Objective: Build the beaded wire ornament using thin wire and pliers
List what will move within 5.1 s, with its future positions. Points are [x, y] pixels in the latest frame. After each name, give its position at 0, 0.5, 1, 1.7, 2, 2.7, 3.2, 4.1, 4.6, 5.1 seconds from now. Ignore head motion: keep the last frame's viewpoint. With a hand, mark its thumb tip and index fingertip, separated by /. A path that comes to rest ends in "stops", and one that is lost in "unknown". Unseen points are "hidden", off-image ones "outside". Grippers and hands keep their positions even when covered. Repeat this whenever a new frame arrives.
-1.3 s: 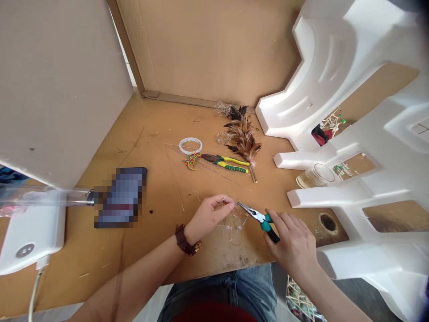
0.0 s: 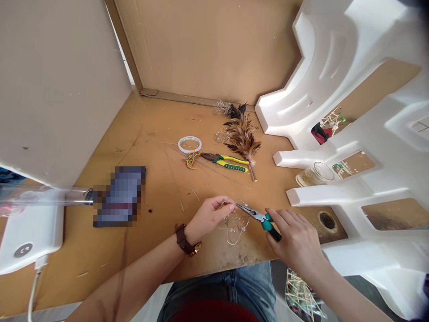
teal-handled needle-nose pliers: [263, 220] [263, 220] [264, 221] [272, 204] stops
beaded wire ornament: [234, 224] [235, 222] [227, 204] [226, 208] [222, 208] [224, 206] [224, 207] [222, 209] [228, 200] [230, 199]
left hand: [235, 205]/[235, 211] [235, 206]/[235, 211] [221, 189]/[224, 194] [224, 192]/[227, 197] [225, 192]/[229, 195] [227, 192]/[231, 193] [225, 189]/[228, 196] [223, 197]/[226, 196] [213, 198]/[225, 186] [224, 212]/[227, 189]
right hand: [272, 226]/[267, 211] [271, 225]/[267, 210] [272, 230]/[264, 213] [246, 208]/[243, 205] [229, 204]/[231, 206] [229, 203]/[232, 207] [234, 196]/[233, 198] [231, 197]/[225, 199] [239, 190]/[233, 192] [240, 191]/[234, 192]

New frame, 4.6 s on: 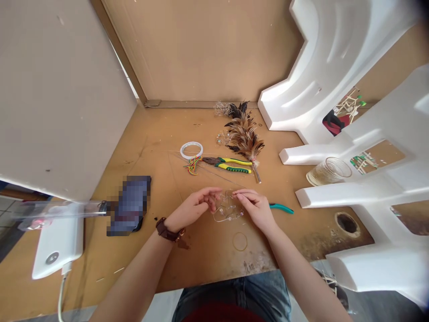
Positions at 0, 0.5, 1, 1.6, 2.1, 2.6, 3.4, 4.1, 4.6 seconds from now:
beaded wire ornament: [227, 207] [230, 205] [230, 209] [235, 201] [235, 196] [232, 192] [231, 192] [233, 194] [234, 196]
left hand: [212, 205]/[225, 192] [224, 219]/[227, 194] [231, 223]/[230, 197] [227, 215]/[229, 189] [224, 210]/[228, 187] [216, 204]/[219, 186] [218, 198]/[219, 188] [223, 200]/[223, 195] [230, 206]/[232, 200]
right hand: [239, 195]/[233, 197] [240, 196]/[234, 197] [235, 202]/[231, 202] [250, 196]/[242, 193] [252, 193]/[244, 190] [253, 192]/[245, 189] [253, 191]/[245, 190] [248, 193]/[241, 185] [248, 196]/[242, 188]

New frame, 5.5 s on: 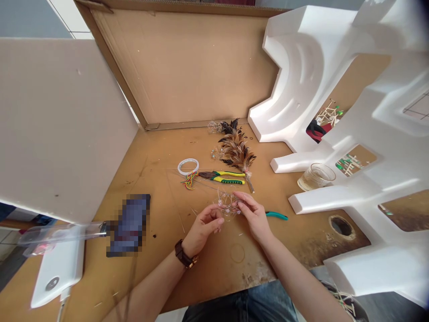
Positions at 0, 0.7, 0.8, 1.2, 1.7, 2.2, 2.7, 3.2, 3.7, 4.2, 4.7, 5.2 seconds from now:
beaded wire ornament: [227, 205] [226, 207] [226, 206] [227, 206] [220, 215] [218, 217] [219, 220] [222, 217] [221, 222] [224, 213] [223, 220] [225, 225]
left hand: [223, 219]/[225, 208] [227, 222]/[227, 216] [225, 219]/[225, 218] [224, 217]/[228, 214] [225, 216]/[222, 207] [219, 221]/[219, 208] [219, 225]/[217, 205] [219, 218]/[217, 210] [214, 225]/[221, 206] [210, 208]/[213, 199] [217, 215]/[221, 205] [217, 216]/[223, 210]
right hand: [239, 203]/[235, 194] [238, 204]/[233, 195] [238, 204]/[233, 195] [240, 204]/[234, 194] [230, 213]/[220, 208] [227, 217]/[220, 215] [224, 226]/[212, 211] [229, 218]/[222, 203] [219, 232]/[211, 211] [226, 220]/[226, 196] [229, 213]/[225, 222] [230, 207]/[228, 217]

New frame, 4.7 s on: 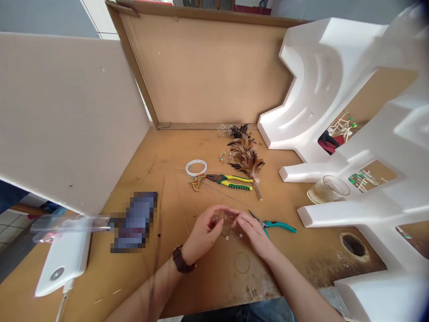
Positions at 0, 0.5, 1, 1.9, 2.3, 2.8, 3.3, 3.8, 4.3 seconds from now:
left hand: [225, 221]/[229, 211] [224, 222]/[230, 216] [213, 207]/[217, 209] [192, 207]/[196, 209] [198, 209]/[197, 212] [199, 206]/[198, 208] [201, 202]/[201, 204] [208, 187]/[207, 191] [189, 175]/[190, 178]
right hand: [238, 220]/[233, 230] [238, 214]/[235, 224] [246, 210]/[243, 206] [255, 209]/[250, 203] [257, 208]/[252, 203] [253, 208]/[249, 204] [265, 211]/[261, 204] [277, 207]/[275, 198] [274, 208]/[272, 199]

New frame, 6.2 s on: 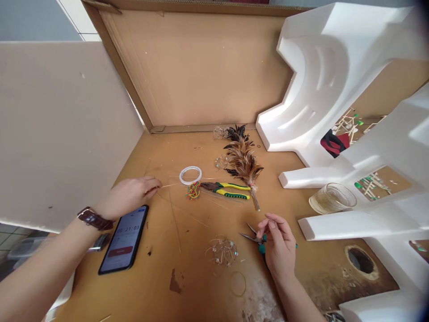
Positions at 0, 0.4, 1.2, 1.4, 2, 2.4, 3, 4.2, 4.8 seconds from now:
thin straight wire: [184, 182] [188, 139] [261, 164] [270, 170] [303, 173] [304, 174] [302, 170] [298, 168] [299, 174]
thin straight wire: hidden hidden hidden hidden hidden hidden hidden [212, 194] [203, 149]
left hand: [161, 190]/[162, 192] [184, 211]/[187, 211] [236, 222]/[238, 226] [221, 202]/[224, 203] [191, 190]/[194, 192] [178, 184]/[182, 180] [188, 176]/[189, 178] [196, 189]/[198, 190] [181, 168]/[184, 166]
right hand: [271, 223]/[267, 217] [254, 222]/[250, 214] [240, 213]/[239, 210] [246, 206]/[246, 205] [276, 198]/[276, 195] [277, 200]/[276, 196] [272, 200]/[273, 196] [271, 199]/[271, 195] [275, 200]/[275, 195]

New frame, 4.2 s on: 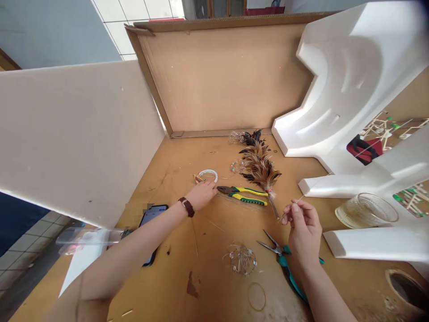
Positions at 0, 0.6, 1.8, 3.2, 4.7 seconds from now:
thin straight wire: [325, 174] [327, 182] [306, 188] [276, 175] [280, 186]
thin straight wire: [228, 199] [221, 153] [306, 188] [276, 175] [280, 186]
left hand: [213, 193]/[214, 194] [201, 171]/[203, 169] [215, 191]/[214, 193] [264, 223]/[263, 222] [269, 222]/[267, 220]
right hand: [295, 207]/[294, 203] [300, 208]/[299, 203] [291, 207]/[289, 203] [265, 216]/[264, 213] [271, 215]/[268, 212]

